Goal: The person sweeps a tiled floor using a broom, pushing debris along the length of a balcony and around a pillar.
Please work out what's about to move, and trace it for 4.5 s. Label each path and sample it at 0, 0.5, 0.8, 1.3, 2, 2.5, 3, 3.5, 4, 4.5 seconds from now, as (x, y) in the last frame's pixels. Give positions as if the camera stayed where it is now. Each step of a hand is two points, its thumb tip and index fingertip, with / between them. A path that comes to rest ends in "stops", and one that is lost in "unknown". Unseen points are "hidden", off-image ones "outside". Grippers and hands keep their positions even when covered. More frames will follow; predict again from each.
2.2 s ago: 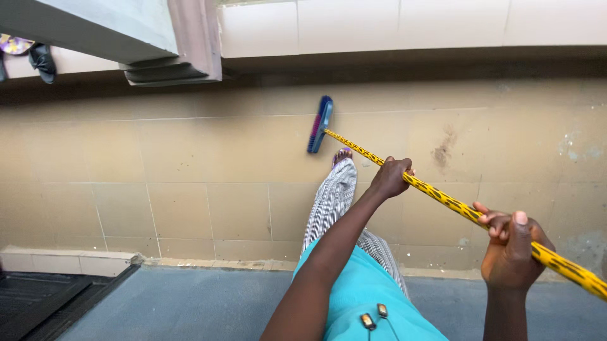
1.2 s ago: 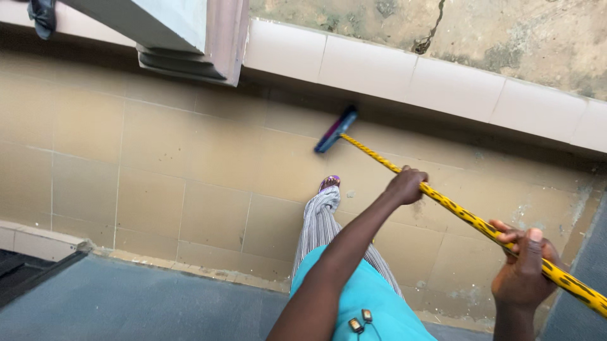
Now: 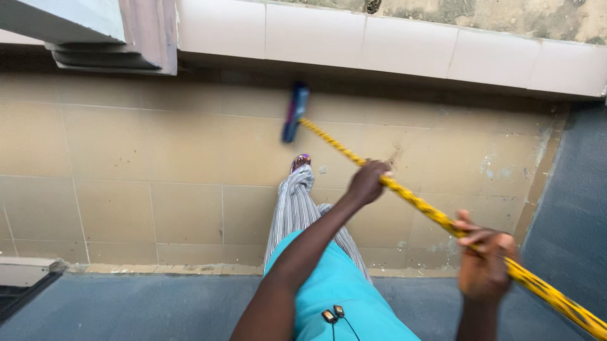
broom with yellow patterned handle and blue head: (395, 186) (399, 188) (441, 188) (356, 164) (459, 208) (424, 240) (399, 263) (378, 287) (359, 298) (403, 299)
left hand: (383, 179)/(386, 177) (398, 178)/(395, 181) (431, 185)/(434, 181) (341, 153)/(333, 145) (431, 190)/(430, 185) (409, 217)/(412, 216) (386, 237)/(384, 233) (370, 255)/(371, 257) (353, 271)/(347, 270) (399, 269)/(395, 266)
right hand: (505, 242)/(480, 253) (496, 231)/(475, 252) (568, 249)/(538, 266) (438, 190)/(428, 204) (591, 251)/(571, 263) (512, 272)/(500, 281) (503, 303)/(491, 311) (431, 327)/(427, 330) (418, 332)/(416, 338) outside

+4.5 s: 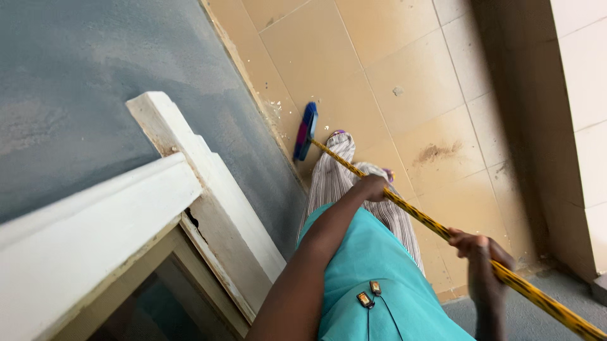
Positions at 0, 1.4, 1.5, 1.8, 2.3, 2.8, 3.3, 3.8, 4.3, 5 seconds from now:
broom with yellow patterned handle and blue head: (396, 199) (411, 225) (426, 235) (459, 243) (460, 201) (521, 224) (496, 220) (513, 214) (504, 234) (550, 203)
left hand: (388, 195)/(385, 191) (395, 204)/(390, 204) (412, 215)/(405, 213) (440, 225)/(438, 222) (440, 188)/(440, 183) (492, 215)/(490, 210) (476, 205)/(475, 203) (493, 194)/(494, 189) (482, 222)/(480, 219) (514, 182)/(524, 169)
right hand: (479, 238)/(459, 249) (491, 267)/(478, 278) (504, 274)/(486, 280) (565, 307)/(542, 310) (575, 258)/(553, 271) outside (567, 265)/(546, 271) (591, 270)/(564, 274) (563, 270)/(538, 276) outside/(591, 237)

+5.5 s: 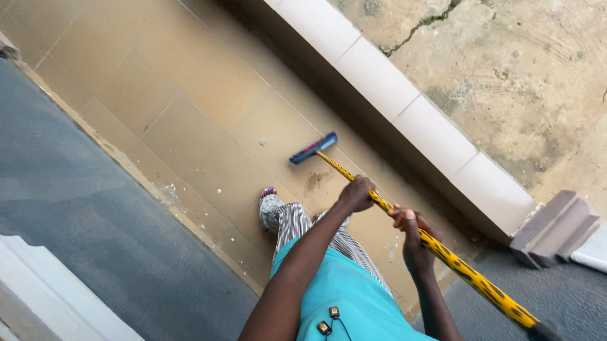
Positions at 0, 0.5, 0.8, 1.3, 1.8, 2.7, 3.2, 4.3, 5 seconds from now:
broom with yellow patterned handle and blue head: (379, 201) (305, 91) (314, 93) (392, 176) (384, 175) (398, 211) (393, 198) (417, 266) (418, 271)
left hand: (373, 199)/(372, 196) (300, 96)/(298, 95) (313, 95)/(308, 98) (389, 182)/(385, 182) (378, 177)/(373, 178) (386, 215)/(385, 214) (383, 197)/(381, 195) (398, 258)/(398, 257) (400, 268)/(399, 266)
right hand: (410, 213)/(397, 221) (320, 96)/(320, 100) (324, 91)/(322, 93) (427, 190)/(414, 198) (412, 191)/(405, 201) (432, 240)/(420, 245) (430, 231)/(418, 232) (453, 319)/(444, 320) (460, 333)/(446, 333)

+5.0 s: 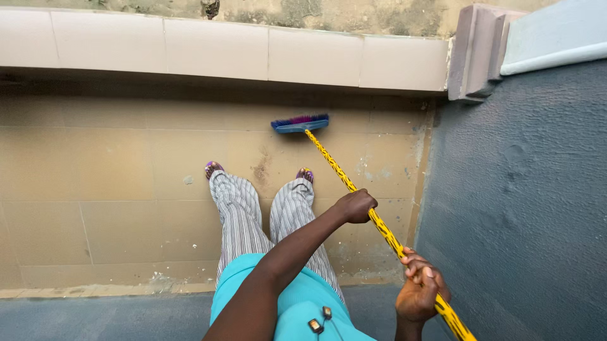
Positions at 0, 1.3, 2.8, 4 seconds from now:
broom with yellow patterned handle and blue head: (377, 220) (307, 191) (352, 151) (410, 176)
left hand: (368, 214)/(367, 213) (312, 182)/(310, 181) (354, 136)/(339, 137) (399, 162)/(391, 156)
right hand: (428, 273)/(417, 282) (324, 222)/(321, 236) (502, 251)/(481, 265) (489, 288)/(466, 297)

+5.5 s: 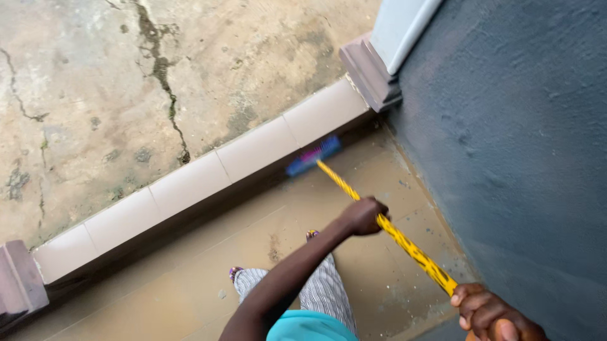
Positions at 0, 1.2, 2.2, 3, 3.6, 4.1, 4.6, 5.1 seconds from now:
broom with yellow patterned handle and blue head: (387, 226) (395, 192) (395, 202) (355, 199) (306, 255) (334, 280) (321, 286) (354, 333)
left hand: (386, 224)/(382, 221) (392, 186)/(383, 161) (389, 190)/(389, 182) (350, 189)/(347, 180) (309, 240)/(306, 239) (336, 263)/(327, 255) (326, 265)/(322, 256) (359, 303)/(354, 298)
right hand: (499, 313)/(486, 330) (447, 254)/(433, 262) (451, 263)/(440, 278) (430, 248)/(429, 269) (353, 296)/(359, 304) (337, 311)/(339, 317) (311, 332)/(314, 333) outside

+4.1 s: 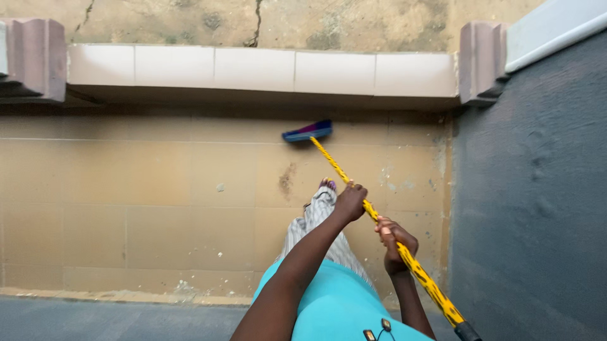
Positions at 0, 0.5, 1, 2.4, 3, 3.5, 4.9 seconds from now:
broom with yellow patterned handle and blue head: (371, 210) (356, 209) (373, 257) (428, 225) (460, 187) (486, 208) (495, 224)
left hand: (365, 204)/(359, 193) (355, 200)/(356, 192) (374, 243)/(371, 237) (411, 215)/(415, 205) (442, 183)/(441, 176) (470, 212)/(464, 208) (466, 222)/(471, 217)
right hand: (383, 227)/(381, 233) (351, 233)/(351, 236) (385, 296)/(382, 301) (451, 249)/(445, 246) (491, 205)/(483, 210) (546, 240)/(529, 245) (553, 266)/(533, 264)

